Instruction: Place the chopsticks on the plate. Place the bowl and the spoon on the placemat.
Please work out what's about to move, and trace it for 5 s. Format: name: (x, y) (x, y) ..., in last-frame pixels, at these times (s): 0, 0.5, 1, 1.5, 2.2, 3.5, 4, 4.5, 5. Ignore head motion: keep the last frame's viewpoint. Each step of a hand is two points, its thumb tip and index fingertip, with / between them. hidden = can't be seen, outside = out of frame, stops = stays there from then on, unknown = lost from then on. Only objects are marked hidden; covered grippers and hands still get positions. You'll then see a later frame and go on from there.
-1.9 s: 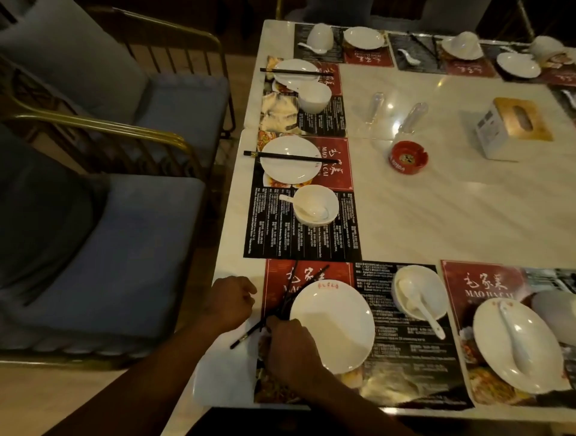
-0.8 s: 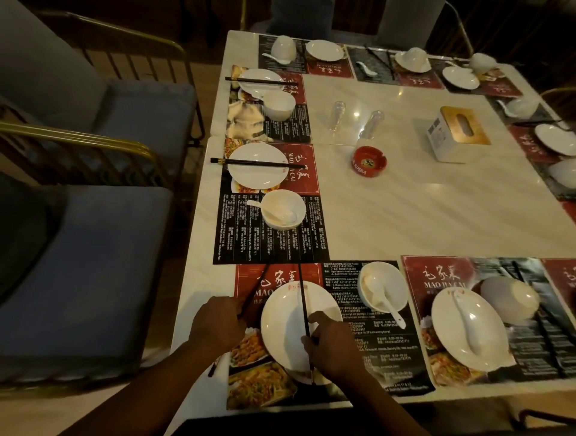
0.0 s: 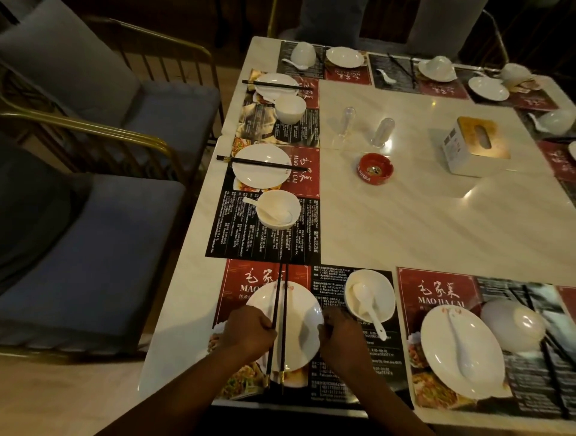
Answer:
small white bowl: (370, 296) (370, 296) (370, 296) (370, 296) (370, 296) (370, 295) (356, 297) stops
white ceramic spoon: (369, 307) (369, 307) (369, 307) (369, 307) (369, 307) (370, 307) (356, 310) stops
left hand: (275, 332)/(274, 330) (277, 334)/(278, 332) (291, 328)/(282, 326) (289, 332)/(281, 325) (278, 319)/(272, 314) (242, 308)/(248, 297) stops
right hand: (320, 325)/(318, 316) (321, 329)/(321, 308) (321, 330)/(320, 311) (321, 330)/(320, 310) (318, 332)/(318, 312) (384, 295)/(385, 283) (375, 304)/(371, 283) stops

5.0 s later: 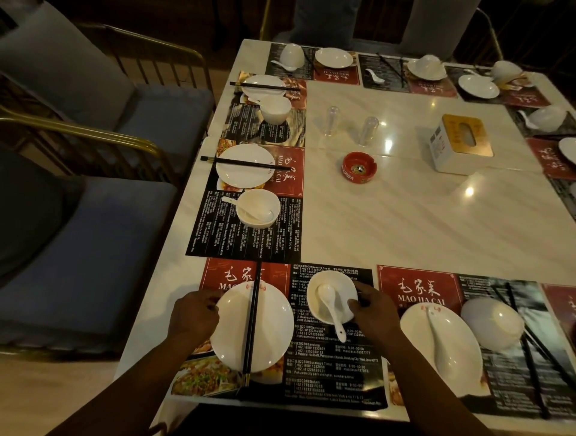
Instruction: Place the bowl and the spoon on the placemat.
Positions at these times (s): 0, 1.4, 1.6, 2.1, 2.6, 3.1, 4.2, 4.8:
small white bowl: (493, 324) (493, 324) (493, 324) (499, 323) (499, 321) (508, 325) (511, 318) (511, 318)
white ceramic spoon: (440, 345) (440, 345) (440, 345) (440, 345) (440, 345) (440, 345) (438, 333) (433, 338)
left hand: (216, 305)/(223, 294) (385, 269)/(395, 264) (429, 281)/(434, 277) (462, 316)/(458, 303) (493, 334)/(502, 296) (506, 312)/(491, 299) (453, 355)/(440, 356) (440, 344)/(434, 348)
right hand: (350, 303)/(348, 281) (534, 321)/(526, 315) (547, 324)/(544, 320) (517, 334)/(514, 302) (511, 334)/(510, 293) (529, 316)/(517, 302) (468, 341)/(445, 321) (451, 347)/(440, 337)

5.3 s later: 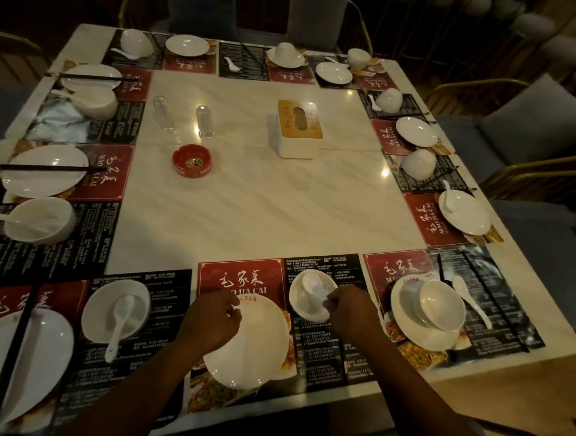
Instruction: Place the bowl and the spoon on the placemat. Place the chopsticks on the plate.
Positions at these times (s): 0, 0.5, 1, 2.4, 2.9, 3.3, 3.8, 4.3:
white ceramic spoon: (319, 290) (312, 297) (314, 298) (318, 308) stops
black chopstick: (338, 333) (338, 333) (338, 333) (359, 356) (288, 325) (240, 345) (243, 339) (243, 339)
black chopstick: hidden hidden hidden (381, 319) (324, 298) (256, 342) stops
left hand: (239, 309)/(239, 300) (237, 311)/(238, 301) (262, 317)/(262, 307) (362, 374)/(362, 374) (289, 365)/(288, 359) (242, 376)/(240, 375) (245, 363)/(244, 362) (244, 354)/(248, 317)
right hand: (325, 302)/(328, 297) (316, 303)/(324, 301) (317, 298)/(321, 299) (378, 330)/(381, 327) (320, 322)/(324, 319) (250, 348)/(255, 348) (254, 344)/(260, 339) (248, 355)/(248, 326)

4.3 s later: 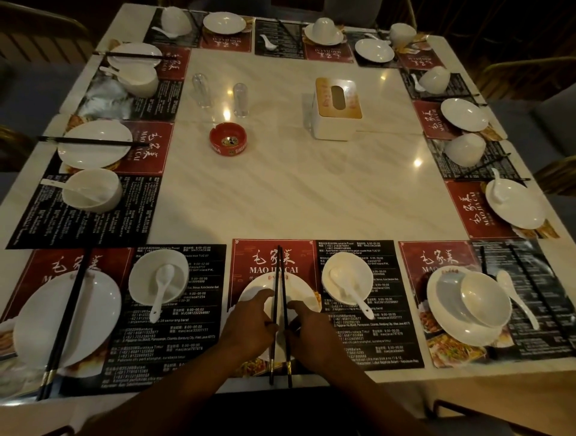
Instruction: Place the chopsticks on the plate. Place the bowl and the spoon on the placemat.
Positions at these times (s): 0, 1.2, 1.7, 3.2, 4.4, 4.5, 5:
small white bowl: (347, 278) (347, 278) (347, 278) (347, 278) (361, 280) (356, 278) (351, 275)
left hand: (276, 329)/(280, 294) (247, 306)/(249, 285) (246, 305)/(250, 287) (243, 302)/(249, 284) (331, 282)/(338, 268) (331, 282)/(334, 279) (353, 307)/(351, 304)
right hand: (280, 330)/(280, 303) (269, 322)/(280, 302) (272, 321)/(279, 304) (325, 327)/(324, 325) (380, 289)/(383, 287) (377, 288)/(380, 287) (369, 288)/(373, 287)

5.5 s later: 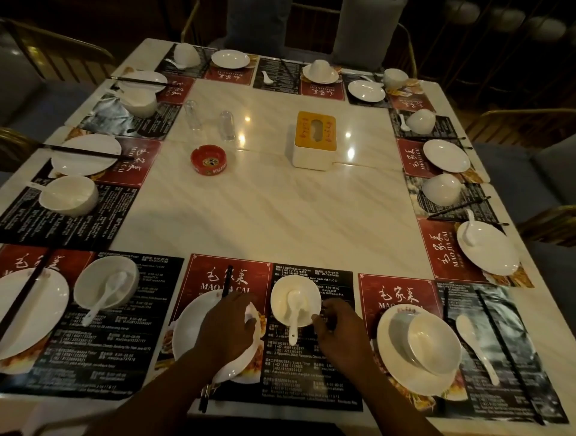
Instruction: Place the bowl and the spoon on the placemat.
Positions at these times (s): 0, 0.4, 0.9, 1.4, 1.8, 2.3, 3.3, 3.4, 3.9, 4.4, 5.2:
small white bowl: (433, 343) (433, 343) (433, 343) (433, 343) (433, 343) (433, 343) (434, 344) (432, 344) (431, 345) (435, 344) (447, 336)
white ceramic spoon: (476, 346) (476, 346) (476, 346) (476, 346) (476, 346) (476, 344) (475, 340) (477, 338) (453, 353) (439, 360) (447, 347)
left hand: (257, 318)/(257, 296) (273, 324)/(269, 283) (286, 325)/(283, 278) (289, 324)/(284, 281) (294, 324)/(290, 283) (326, 286)/(333, 263) (412, 312)/(410, 306) (407, 312)/(404, 307) (406, 322)/(400, 313) (411, 331)/(405, 319) (429, 325)/(425, 309)
right hand: (312, 317)/(319, 308) (295, 340)/(302, 332) (313, 326)/(318, 309) (314, 326)/(312, 306) (325, 325)/(322, 308) (445, 308)/(444, 306) (475, 348)/(479, 332) (479, 348)/(485, 333) (459, 356)/(454, 341) (441, 363)/(460, 349) (467, 331)/(457, 329)

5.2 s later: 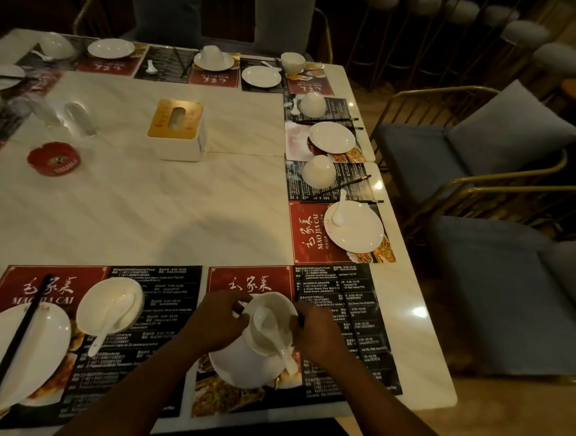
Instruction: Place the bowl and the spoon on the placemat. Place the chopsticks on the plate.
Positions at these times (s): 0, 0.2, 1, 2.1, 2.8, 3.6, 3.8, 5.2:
small white bowl: (270, 324) (305, 309) (326, 302) stops
white ceramic spoon: (274, 335) (309, 322) (330, 313) stops
black chopstick: hidden hidden (299, 313) (242, 329) (247, 340) stops
black chopstick: (351, 328) (351, 328) (364, 331) (306, 289) (257, 342) stops
left hand: (252, 314)/(255, 297) (284, 295)/(285, 286) (303, 301)/(299, 303) (244, 306)/(243, 302) (247, 316)/(247, 313) (249, 316)/(250, 313) (249, 317)/(250, 313) (220, 327)/(224, 309)
right hand: (293, 316)/(287, 315) (326, 306)/(319, 301) (355, 294)/(352, 302) (302, 289)/(306, 283) (250, 335)/(256, 335) (257, 340)/(252, 335) (259, 340)/(253, 336) (287, 340)/(285, 318)

